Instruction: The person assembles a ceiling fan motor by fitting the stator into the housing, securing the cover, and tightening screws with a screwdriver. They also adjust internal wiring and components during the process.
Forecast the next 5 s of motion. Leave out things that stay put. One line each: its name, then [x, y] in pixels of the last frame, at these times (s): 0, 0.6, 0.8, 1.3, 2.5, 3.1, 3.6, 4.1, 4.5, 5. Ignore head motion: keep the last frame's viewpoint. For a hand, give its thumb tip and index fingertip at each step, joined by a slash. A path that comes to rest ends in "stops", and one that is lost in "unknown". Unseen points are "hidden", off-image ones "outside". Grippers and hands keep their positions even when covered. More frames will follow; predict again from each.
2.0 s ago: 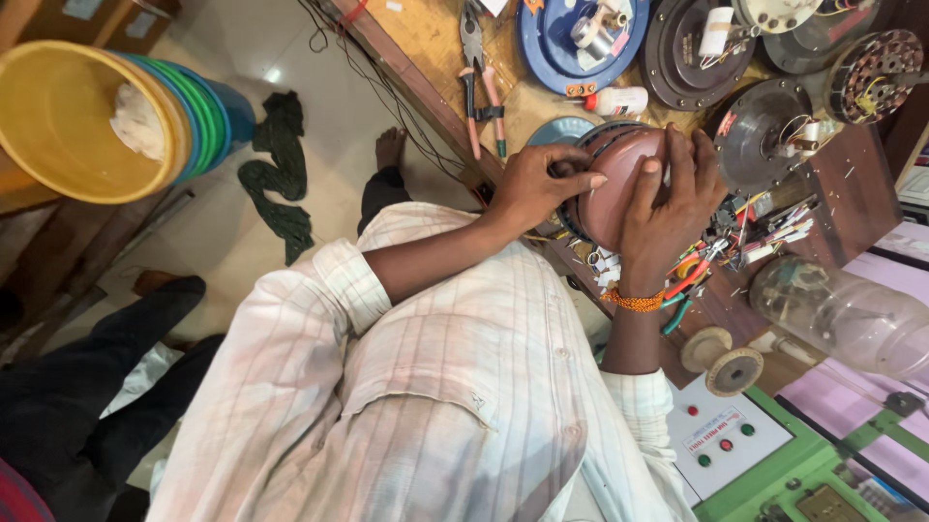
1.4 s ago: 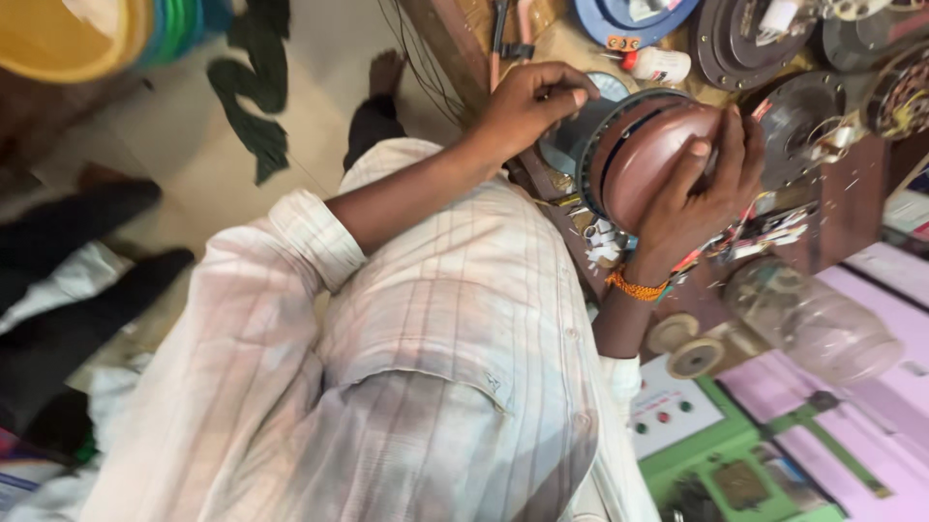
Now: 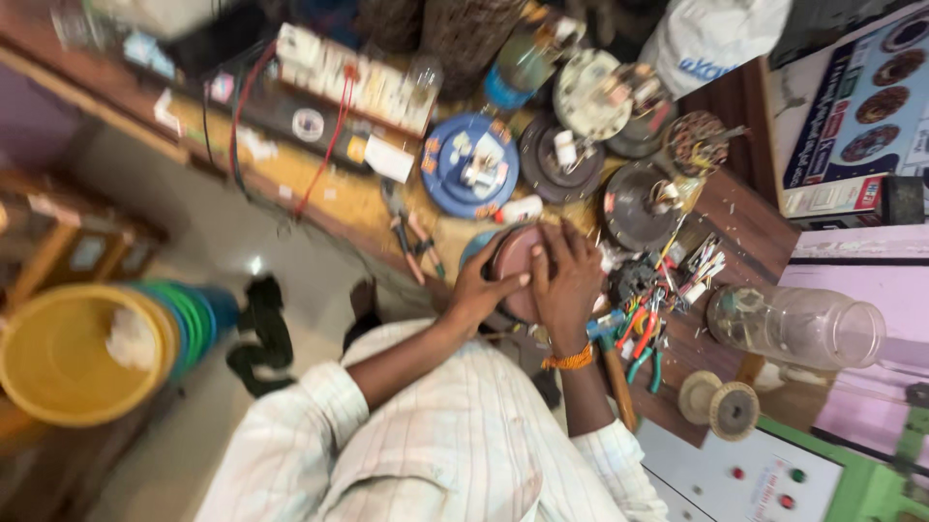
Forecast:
maroon ceiling fan motor: [523, 270] [528, 264] [530, 261] [526, 258] [526, 261] [522, 255] [523, 249] [518, 250] [516, 250] [556, 261]
left hand: [528, 279]/[513, 230] [519, 267]/[504, 227] [513, 265]/[493, 217] [510, 256]/[493, 214] [490, 302]/[511, 210] [484, 294]/[509, 208] [482, 286]/[522, 206] [482, 290]/[490, 196] [476, 287]/[473, 193] [521, 304]/[513, 204]
right hand: [536, 247]/[546, 221] [566, 254]/[574, 242] [570, 252]/[578, 238] [565, 247]/[572, 229] [515, 313]/[566, 246] [506, 307]/[560, 248] [507, 295]/[546, 260] [510, 296]/[557, 227] [505, 309]/[552, 228] [531, 318]/[589, 256]

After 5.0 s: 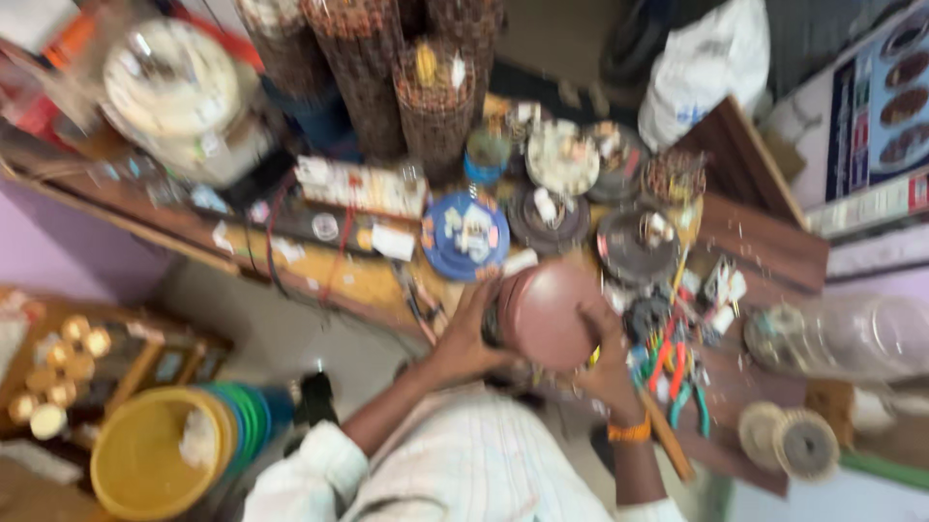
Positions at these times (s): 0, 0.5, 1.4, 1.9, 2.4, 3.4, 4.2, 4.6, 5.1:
maroon ceiling fan motor: [552, 315] [680, 308] [609, 304] [614, 308] [618, 326] [617, 340] [600, 311] [603, 318] [605, 326]
left hand: [526, 362]/[499, 269] [603, 370]/[623, 271] [553, 341]/[571, 216] [581, 360]/[563, 225] [563, 395]/[560, 236] [549, 395]/[571, 249] [554, 372]/[545, 233] [547, 381]/[545, 240] [549, 390]/[548, 249]
right hand: [542, 375]/[583, 304] [652, 366]/[663, 284] [680, 385]/[646, 269] [690, 385]/[662, 268] [678, 424]/[685, 284] [685, 417]/[672, 301] [630, 394]/[637, 296] [639, 407]/[647, 317] [648, 419]/[651, 331]

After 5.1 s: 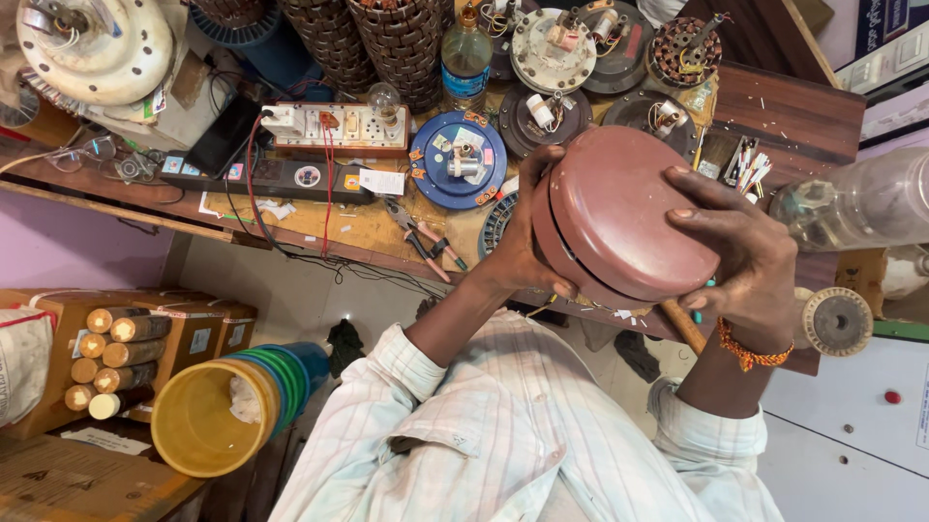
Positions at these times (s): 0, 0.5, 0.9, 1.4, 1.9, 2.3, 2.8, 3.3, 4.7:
maroon ceiling fan motor: [624, 218] [624, 216] [622, 224] [622, 240] [645, 247] [660, 227] [604, 222] [562, 226] [541, 237]
blue-headed hammer with wooden handle: [681, 322] [681, 322] [681, 322] hidden hidden hidden hidden hidden [645, 293]
left hand: [570, 296]/[551, 144] [557, 297]/[543, 143] [561, 312]/[546, 162] [561, 340]/[549, 197] [588, 351]/[581, 212] [557, 218]/[592, 151] [570, 210]/[567, 163] [539, 230]/[521, 183] [523, 247]/[496, 185]
right hand: [681, 307]/[678, 214] [749, 277]/[729, 167] [778, 255]/[671, 198] [729, 266]/[656, 252] [763, 280]/[687, 272] [747, 257]/[691, 240] [675, 242]/[630, 224] [607, 234]/[586, 219] [635, 307]/[654, 267]

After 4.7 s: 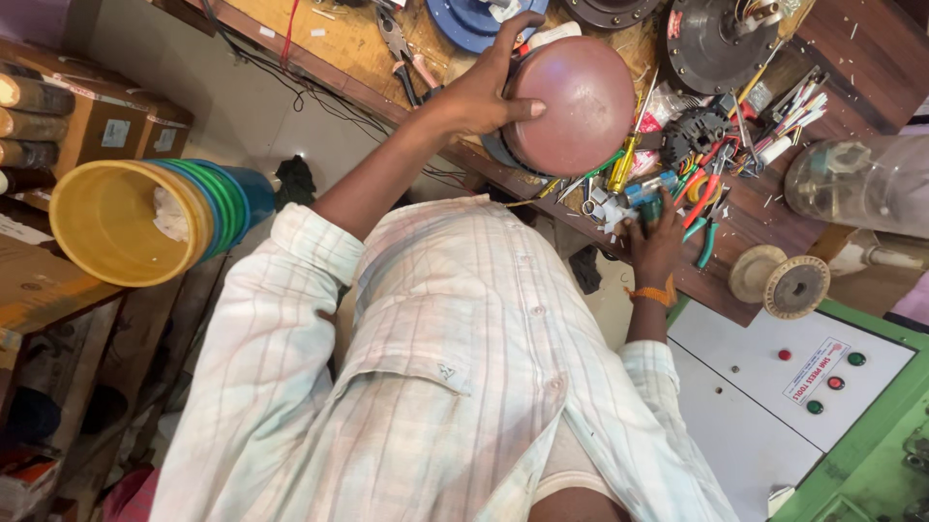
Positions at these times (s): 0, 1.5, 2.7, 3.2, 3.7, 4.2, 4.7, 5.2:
maroon ceiling fan motor: [569, 107] [569, 107] [546, 109] [522, 99] [509, 98] [551, 112] [645, 153] [607, 132]
blue-headed hammer with wooden handle: [649, 206] [639, 129] [692, 208] [683, 292] [715, 255] stops
left hand: [542, 115]/[537, 17] [541, 122]/[518, 25] [505, 122]/[504, 46] [482, 103]/[476, 28] [466, 103]/[456, 33] [514, 98]/[481, 48] [570, 196]/[607, 96] [531, 161]/[570, 147]
right hand: [628, 218]/[667, 181] [647, 152]/[709, 91] [663, 208]/[712, 188] [660, 249]/[695, 246] unknown

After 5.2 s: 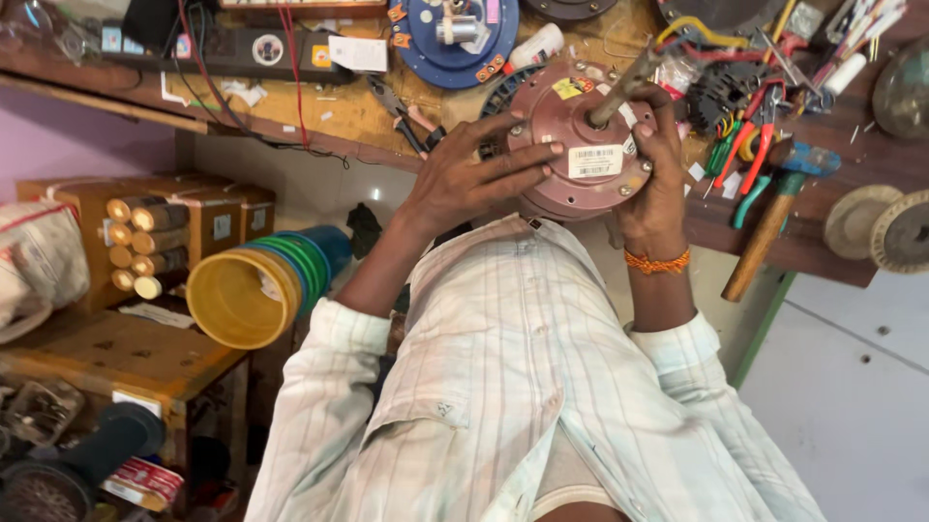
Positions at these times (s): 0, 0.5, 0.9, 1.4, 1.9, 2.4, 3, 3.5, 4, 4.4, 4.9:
maroon ceiling fan motor: [581, 141] [549, 144] [565, 140] [551, 143] [560, 147] [546, 141] [556, 139] [570, 127] [554, 126] [567, 128] [556, 117]
green-handled screwdriver: [616, 158] [616, 158] [616, 158] [616, 158] [616, 158] [616, 158] [686, 163] [647, 196] [603, 179] [547, 214] [497, 151]
left hand: [519, 183]/[545, 166] [467, 122]/[465, 75] [505, 133]/[510, 96] [495, 159]/[491, 105] [572, 155]/[592, 75] [561, 118]/[528, 65] [586, 119]/[581, 48] [593, 121]/[569, 43] [508, 207]/[531, 79] [530, 202]/[521, 83] [536, 193]/[510, 77]
right hand: [644, 131]/[639, 92] [609, 138]/[642, 83] [630, 112]/[637, 68] [715, 172]/[709, 161] [677, 109]/[669, 101] [651, 127]/[673, 114] [681, 163]/[720, 135] [650, 201]/[675, 154] [614, 185]/[611, 159] [562, 215]/[550, 206] [511, 151]/[508, 138]

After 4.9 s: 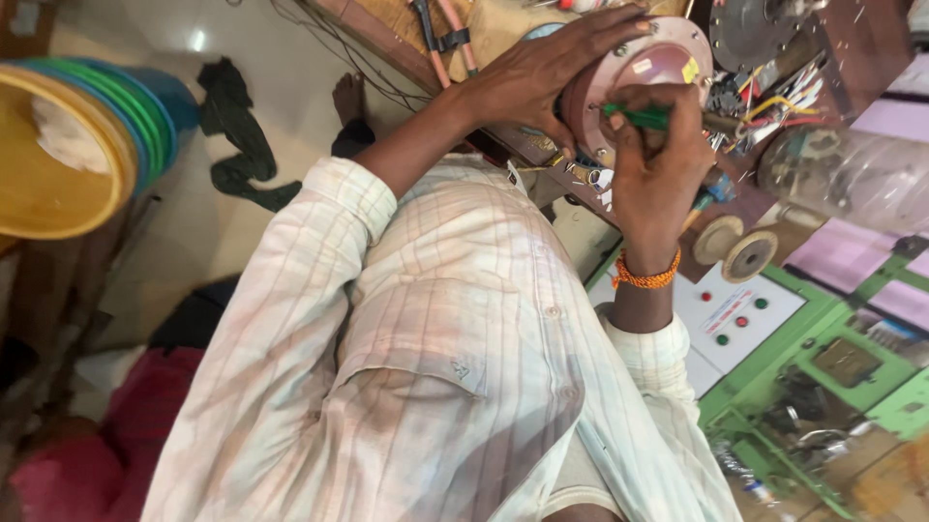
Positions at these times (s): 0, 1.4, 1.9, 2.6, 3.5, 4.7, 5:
maroon ceiling fan motor: [642, 90] [644, 84] [640, 83] [608, 91] [616, 97] stops
green-handled screwdriver: [639, 117] [619, 103] [611, 113] [561, 101] [603, 111] stops
left hand: [568, 153]/[631, 26] [586, 155]/[634, 23] [584, 154]/[635, 34] [522, 156]/[581, 31] outside [692, 5]/[618, 14] [682, 25]/[610, 34]
right hand: [619, 114]/[635, 102] [624, 111]/[623, 58] [612, 125]/[621, 71] [696, 168]/[705, 157] [647, 36]/[653, 21] [760, 78]/[724, 77] [764, 105]/[729, 95]

